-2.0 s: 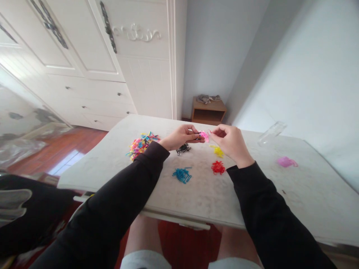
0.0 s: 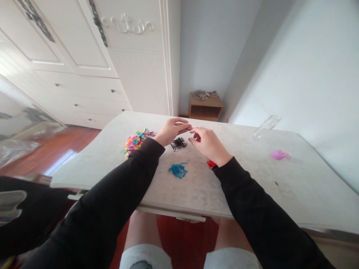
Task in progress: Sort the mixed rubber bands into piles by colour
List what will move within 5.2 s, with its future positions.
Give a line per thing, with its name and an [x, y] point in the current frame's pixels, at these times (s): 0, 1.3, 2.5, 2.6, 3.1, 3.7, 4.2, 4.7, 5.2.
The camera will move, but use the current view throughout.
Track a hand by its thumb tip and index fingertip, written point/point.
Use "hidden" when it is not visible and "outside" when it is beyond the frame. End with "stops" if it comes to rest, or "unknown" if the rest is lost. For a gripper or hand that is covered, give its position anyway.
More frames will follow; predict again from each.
black rubber band: [206, 125] hidden [192, 131] [193, 132] [194, 132] [197, 133] hidden hidden hidden
blue rubber band: hidden hidden hidden hidden hidden [197, 134] [197, 135] [196, 149] [184, 163]
left hand: [191, 123]/[187, 123] [197, 131]/[194, 129] [195, 128]/[193, 130] [196, 130]/[194, 131] [199, 132]/[197, 132] [199, 134]/[196, 132] [201, 136]/[195, 134] [197, 148]/[195, 147] [183, 163]/[188, 154]
right hand: [189, 140]/[187, 137] [210, 129]/[209, 130] [194, 140]/[190, 139] [195, 137]/[193, 138] [193, 136]/[196, 140] [200, 134]/[200, 138] [199, 135]/[200, 138] [219, 142]/[218, 142] [213, 136]/[214, 139]

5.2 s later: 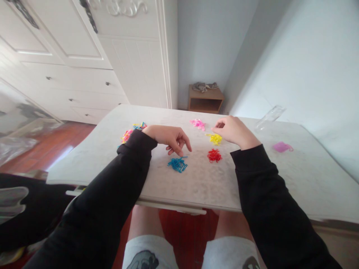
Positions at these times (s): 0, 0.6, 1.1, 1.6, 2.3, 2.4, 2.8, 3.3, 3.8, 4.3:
black rubber band: hidden [193, 134] [185, 137] [184, 141] hidden hidden hidden hidden hidden hidden
small bunch of mixed rubber bands: hidden hidden hidden hidden hidden hidden hidden hidden [121, 130] [135, 131]
left hand: [183, 157]/[187, 148] [197, 134]/[191, 134] [185, 138]/[182, 137] [183, 137]/[184, 135] [134, 124]/[130, 122] [128, 136]/[125, 132] [129, 142]/[125, 140] [129, 129]/[119, 130] [123, 131]/[125, 127] [144, 131]/[144, 127]
right hand: [213, 129]/[215, 132] [195, 134]/[194, 136] [198, 131]/[198, 135] [199, 128]/[202, 133] [204, 128]/[209, 135] [203, 128]/[209, 136] [204, 129]/[208, 137] [203, 130]/[207, 137] stops

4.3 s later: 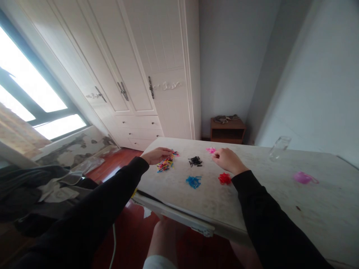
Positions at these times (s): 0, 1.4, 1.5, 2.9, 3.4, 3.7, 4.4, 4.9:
small bunch of mixed rubber bands: [167, 154] [201, 151] [201, 151] [204, 152] [206, 155] [207, 153] [207, 153] [197, 147]
left hand: [172, 155]/[173, 152] [205, 147]/[207, 148] [204, 148]/[206, 147] [206, 154]/[209, 151] [210, 158]/[212, 156] [210, 154]/[211, 154] [210, 154]/[211, 156] [200, 145]/[202, 144]
right hand: [215, 157]/[219, 163] [221, 154]/[221, 157] [217, 154]/[218, 158] [217, 153]/[219, 157] [211, 154]/[209, 157] [213, 151]/[212, 153] [214, 149]/[212, 151] [219, 153]/[217, 154]

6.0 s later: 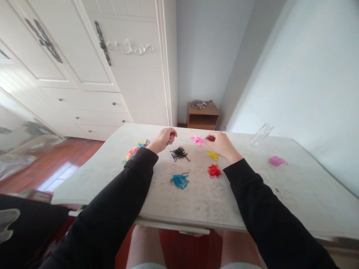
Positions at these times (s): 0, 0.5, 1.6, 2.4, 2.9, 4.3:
left hand: [177, 133]/[175, 135] [176, 129]/[174, 137] [186, 138]/[180, 145] [185, 138]/[184, 138] [178, 145]/[178, 146] [201, 155]/[207, 150]
right hand: [206, 141]/[205, 144] [192, 132]/[189, 131] [220, 148]/[218, 147] [224, 147]/[222, 148] [223, 147]/[221, 150] [204, 152]/[200, 151]

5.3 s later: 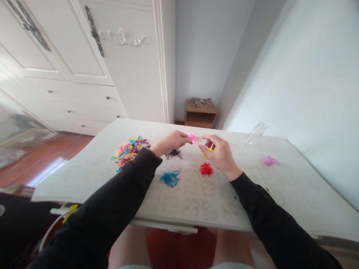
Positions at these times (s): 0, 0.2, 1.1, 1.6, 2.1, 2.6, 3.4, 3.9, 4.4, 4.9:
blue rubber band: hidden hidden hidden hidden [198, 152] [203, 151] [204, 155] [199, 159] [189, 172] hidden
left hand: [191, 141]/[190, 146] [184, 135]/[183, 137] [206, 136]/[202, 150] [196, 149]/[203, 148] [193, 154]/[203, 146] [199, 154]/[205, 148] [199, 158]/[205, 153] [200, 161]/[198, 163] [189, 172]/[190, 174] [195, 160]/[204, 155]
right hand: [201, 146]/[200, 142] [203, 147]/[202, 146] [196, 151]/[197, 154] [208, 155]/[207, 156] [207, 157]/[206, 157] [202, 154]/[201, 155] [205, 156]/[207, 158] [204, 151]/[208, 153] [206, 150]/[208, 153] [208, 149]/[209, 153]

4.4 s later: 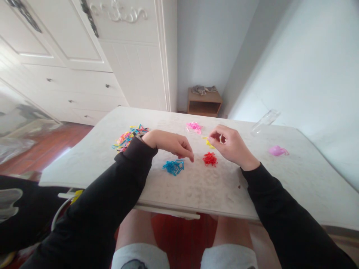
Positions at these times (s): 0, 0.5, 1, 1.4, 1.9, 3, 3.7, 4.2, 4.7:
left hand: [192, 161]/[193, 162] [198, 149]/[207, 144] [201, 141]/[214, 138] [212, 132]/[222, 134] [208, 139]/[224, 131] [195, 122]/[199, 118] [134, 142]/[132, 139] [133, 144]/[128, 144] [131, 135]/[118, 133]
right hand: [210, 138]/[212, 142] [212, 137]/[213, 142] [228, 125]/[228, 131] [232, 124]/[233, 130] [238, 121]/[238, 128] [236, 123]/[236, 129] [229, 127]/[229, 133] [227, 129]/[227, 133] [225, 130]/[224, 134]

